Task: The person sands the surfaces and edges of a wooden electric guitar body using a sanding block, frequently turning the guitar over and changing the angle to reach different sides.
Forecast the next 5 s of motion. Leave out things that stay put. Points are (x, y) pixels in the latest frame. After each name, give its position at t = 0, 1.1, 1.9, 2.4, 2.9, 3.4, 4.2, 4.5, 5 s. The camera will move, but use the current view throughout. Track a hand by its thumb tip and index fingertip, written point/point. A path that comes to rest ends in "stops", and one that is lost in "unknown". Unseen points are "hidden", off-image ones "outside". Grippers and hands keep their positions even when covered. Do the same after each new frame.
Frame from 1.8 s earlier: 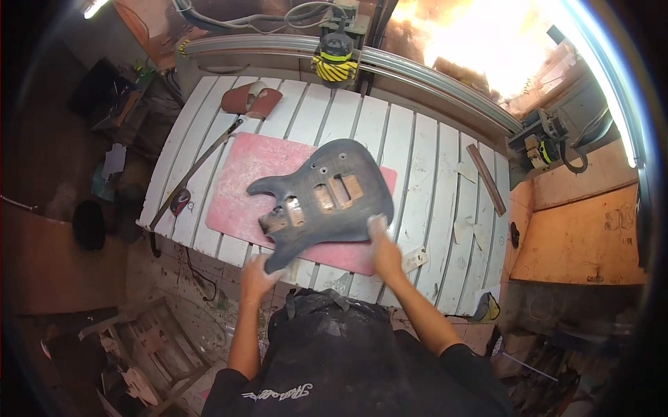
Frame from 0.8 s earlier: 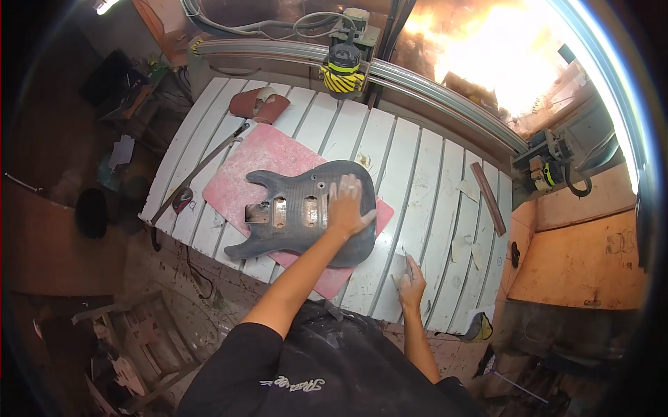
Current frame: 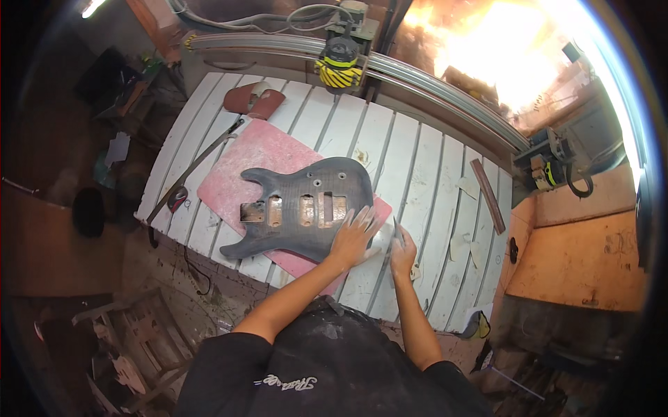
dark wooden electric guitar body: (305, 211) (302, 228) (313, 225) (303, 227) stops
pink mat: (292, 205) (287, 201) (321, 196) (331, 203) stops
small grey sandpaper piece: (398, 234) (370, 201) (373, 274) (338, 249) (340, 221) (350, 199) (348, 195) (344, 200) (355, 177)
left hand: (377, 248)/(375, 216) (304, 278)/(269, 252) (296, 222)/(271, 207) (303, 205)/(266, 190) stops
right hand: (394, 240)/(396, 224) (363, 197)/(373, 189) (367, 271)/(375, 262) (349, 264)/(334, 245) (353, 240)/(331, 225) (354, 222)/(339, 201) (354, 210)/(341, 192) (354, 213)/(343, 195) (359, 195)/(348, 177)

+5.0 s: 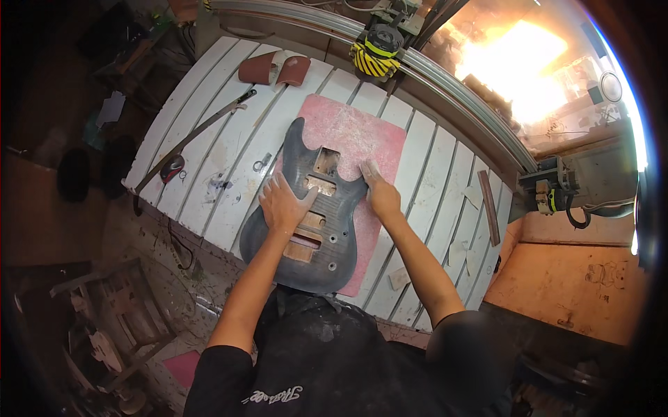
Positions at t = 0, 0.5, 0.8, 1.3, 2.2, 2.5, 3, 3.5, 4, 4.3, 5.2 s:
small grey sandpaper piece: (368, 169) (355, 192) (371, 174) (367, 183) (409, 252) (404, 253) (408, 258) stops
left hand: (315, 190)/(277, 172) (314, 190)/(276, 173) (315, 190)/(277, 173) (316, 190)/(278, 172) (293, 252)/(265, 220) (306, 287)/(279, 256) (309, 295)/(289, 266) (282, 259)/(246, 235) unknown
right hand: (370, 189)/(361, 168) (365, 203)/(354, 180) (373, 196)/(363, 171) (367, 204)/(359, 178) (417, 262)/(412, 254) (407, 266)/(405, 256) (401, 272)/(404, 257) stops

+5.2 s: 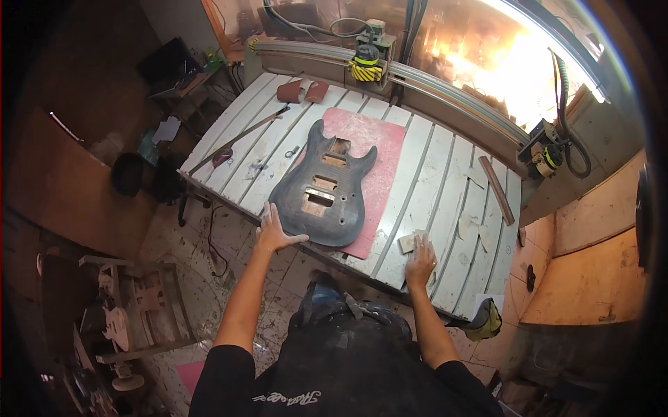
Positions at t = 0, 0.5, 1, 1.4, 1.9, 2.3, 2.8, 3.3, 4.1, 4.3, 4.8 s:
small grey sandpaper piece: (421, 237) (419, 237) (420, 237) (419, 235) (419, 236) (418, 235) (419, 236) (419, 235) (419, 236) (418, 236) (404, 243)

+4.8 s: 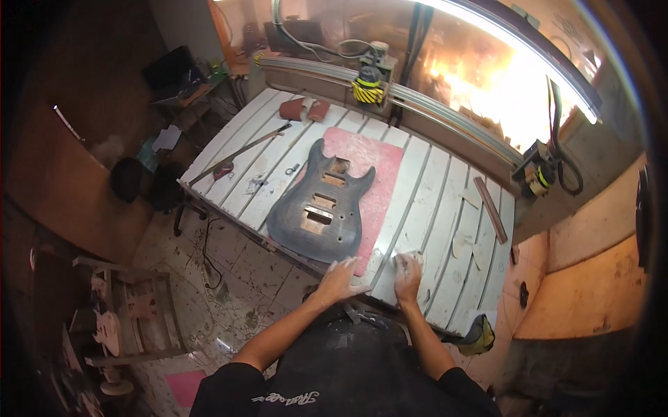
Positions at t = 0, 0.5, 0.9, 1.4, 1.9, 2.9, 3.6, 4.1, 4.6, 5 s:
dark wooden electric guitar body: (323, 202) (323, 202) (323, 202) (323, 202) (323, 202) (324, 209) (325, 214) (329, 204) (332, 173) (334, 177)
small grey sandpaper piece: (400, 262) (369, 269) (360, 259) (374, 249) (371, 263) (392, 224) (387, 179) (386, 181) (389, 223) (391, 232)
beige sanding block: (413, 259) (413, 259) (400, 262) (394, 263) (381, 271) (393, 220) (382, 181) (383, 183) (393, 225) (393, 236)
left hand: (371, 290)/(355, 255) (363, 273)/(360, 265) (356, 265)/(356, 258) (363, 254)/(364, 246) (367, 265)/(368, 252) (294, 239)/(264, 227) (290, 229)/(269, 227) (290, 209)/(268, 210) (302, 187)/(284, 170) (309, 185)/(295, 163)
right hand: (402, 265)/(404, 253) (378, 270)/(375, 267) (408, 270)/(403, 254) (405, 245)/(379, 247) (386, 255)/(370, 258) (397, 215)/(383, 221) (393, 172)/(381, 174) (396, 175)/(380, 177) (397, 213)/(384, 218) (398, 226)/(387, 226)

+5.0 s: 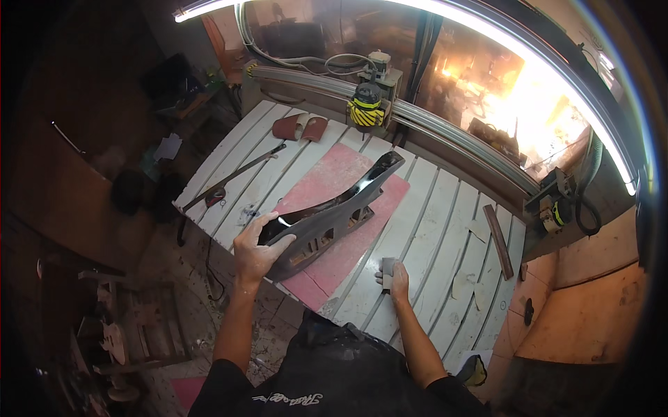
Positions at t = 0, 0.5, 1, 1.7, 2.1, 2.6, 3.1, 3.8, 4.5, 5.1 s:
left hand: (292, 237)/(275, 215) (292, 235)/(271, 216) (291, 234)/(270, 215) (287, 232)/(272, 210) (302, 212)/(287, 191) (366, 187)/(361, 159) (344, 210)/(332, 194) (293, 234)/(276, 211) (275, 228)/(272, 211) (277, 238)/(259, 219)

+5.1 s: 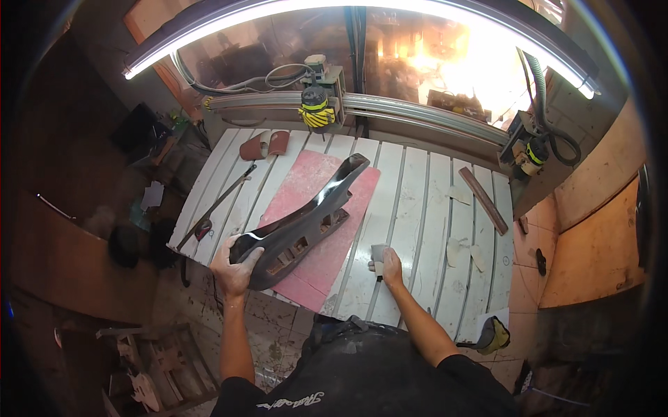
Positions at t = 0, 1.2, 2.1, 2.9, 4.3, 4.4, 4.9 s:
dark wooden electric guitar body: (295, 230) (265, 214) (289, 227) (290, 225) (258, 215) stops
curled red-brown sandpaper sheet: (264, 146) (264, 146) (264, 146) (258, 144) (282, 236) (278, 235) (297, 240)
left hand: (259, 250)/(238, 237) (249, 241)/(235, 218) (254, 215)/(257, 222) (264, 158)/(259, 148) (290, 232)/(289, 219) (291, 231)/(290, 222) (314, 238)/(317, 233)
right hand: (385, 248)/(376, 249) (379, 248)/(397, 240) (350, 218)/(349, 230) (355, 248)/(358, 246) (311, 233)/(308, 234) (315, 232)/(314, 233) (323, 237)/(328, 233)

